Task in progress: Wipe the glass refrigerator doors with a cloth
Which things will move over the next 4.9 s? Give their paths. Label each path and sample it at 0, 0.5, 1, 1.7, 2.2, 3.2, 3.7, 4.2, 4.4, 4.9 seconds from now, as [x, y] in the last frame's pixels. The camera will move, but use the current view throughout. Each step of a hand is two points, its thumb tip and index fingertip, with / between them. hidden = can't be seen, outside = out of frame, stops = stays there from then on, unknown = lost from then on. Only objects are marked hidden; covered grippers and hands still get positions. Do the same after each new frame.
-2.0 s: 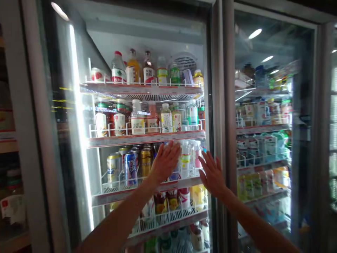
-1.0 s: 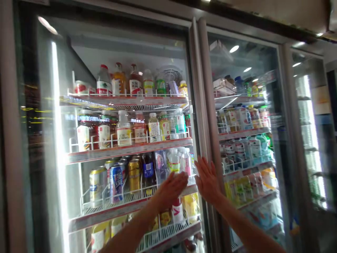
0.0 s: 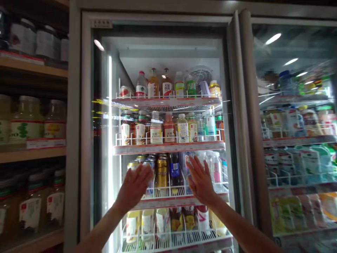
small white cloth: [143, 171] [123, 162] [127, 154] [137, 128] [110, 109] [190, 110] [212, 109] [207, 116] [189, 103] [172, 110]
left hand: [149, 186]/[156, 176] [130, 174]/[133, 161] [133, 165]/[136, 152] [141, 135]/[143, 123] [130, 115]/[126, 105] [196, 120]/[200, 111] [216, 120]/[220, 111] [209, 127]/[215, 121] [198, 116]/[201, 107] [177, 121]/[183, 112]
right hand: [190, 176]/[187, 162] [177, 170]/[173, 156] [173, 162]/[168, 148] [178, 144]/[176, 130] [187, 128]/[185, 115] [220, 123]/[220, 112] [237, 121]/[238, 106] [235, 120]/[236, 105] [232, 121]/[233, 106] [208, 120]/[207, 108]

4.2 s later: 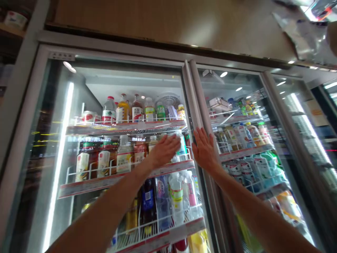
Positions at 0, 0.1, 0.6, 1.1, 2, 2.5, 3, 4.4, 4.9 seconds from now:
small white cloth: [172, 141] [154, 129] [137, 138] [100, 139] [86, 141] [84, 141] [132, 138] [186, 127] [177, 133]
left hand: [174, 151]/[179, 144] [164, 141]/[166, 132] [142, 148]/[148, 139] [110, 149]/[112, 136] [103, 152]/[107, 140] [101, 149]/[99, 138] [140, 150]/[144, 140] [125, 162]/[114, 143] [126, 162]/[115, 144]
right hand: [194, 143]/[193, 130] [191, 144]/[190, 131] [172, 145]/[170, 133] [166, 148]/[165, 137] [167, 149]/[165, 139] [166, 149]/[165, 139] [168, 152]/[165, 141] [175, 133]/[176, 124] [174, 143]/[173, 134]

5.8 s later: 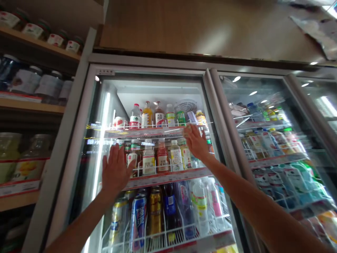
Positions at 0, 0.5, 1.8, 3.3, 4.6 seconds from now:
small white cloth: [190, 131] [154, 123] [188, 134] [162, 153] [188, 143]
left hand: [138, 162]/[128, 146] [106, 177]/[100, 160] [123, 168]/[114, 151] [121, 176]/[116, 159] [125, 177]/[121, 159]
right hand: [183, 141]/[179, 133] [150, 136]/[147, 126] [186, 146]/[183, 138] [167, 157]/[161, 148] [186, 159]/[182, 150]

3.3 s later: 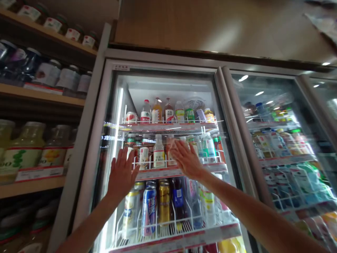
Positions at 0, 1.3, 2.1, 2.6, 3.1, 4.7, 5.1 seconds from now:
small white cloth: [175, 147] [200, 139] [225, 141] [208, 127] [183, 148] hidden [138, 126]
left hand: [138, 166]/[133, 150] [143, 167]/[139, 150] [163, 167]/[158, 152] [164, 174]/[161, 159] [161, 179]/[159, 162] unknown
right hand: [179, 151]/[174, 142] [198, 154]/[193, 146] [223, 153]/[221, 143] [208, 132]/[203, 126] [191, 153]/[182, 146] [206, 141]/[203, 131] [206, 142]/[204, 132]

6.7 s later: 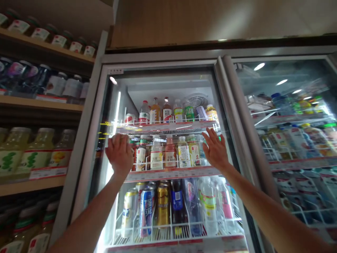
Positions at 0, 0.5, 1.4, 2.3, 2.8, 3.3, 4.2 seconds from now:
small white cloth: [118, 141] [133, 143] [147, 160] [161, 149] [207, 170] [215, 158] [157, 166]
left hand: [140, 146]/[140, 136] [142, 152]/[143, 142] [146, 170]/[151, 159] [176, 169]/[179, 158] [207, 175]/[215, 167] [223, 186]/[232, 177] [159, 181]/[167, 172]
right hand: [205, 143]/[202, 133] [205, 144]/[203, 133] [205, 147]/[204, 136] [218, 163]/[217, 148] [234, 170]/[232, 154] [247, 175]/[246, 159] [197, 173]/[193, 159]

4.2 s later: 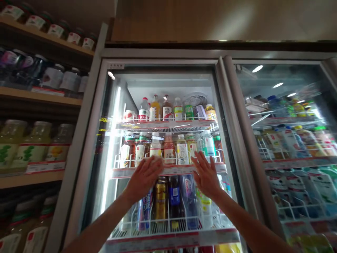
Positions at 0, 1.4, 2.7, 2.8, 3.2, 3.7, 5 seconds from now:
small white cloth: [156, 163] [123, 140] [185, 127] [172, 125] [163, 141] [154, 145] [140, 170]
left hand: [158, 178]/[166, 169] [141, 153]/[144, 142] [188, 134]/[190, 126] [176, 134]/[179, 125] [165, 148]/[169, 139] [152, 153]/[158, 144] [137, 178]/[143, 166]
right hand: [195, 170]/[191, 156] [196, 170]/[191, 158] [201, 138]/[202, 126] [196, 132]/[197, 121] [181, 136]/[182, 125] [177, 139]/[178, 128] [178, 141]/[179, 129]

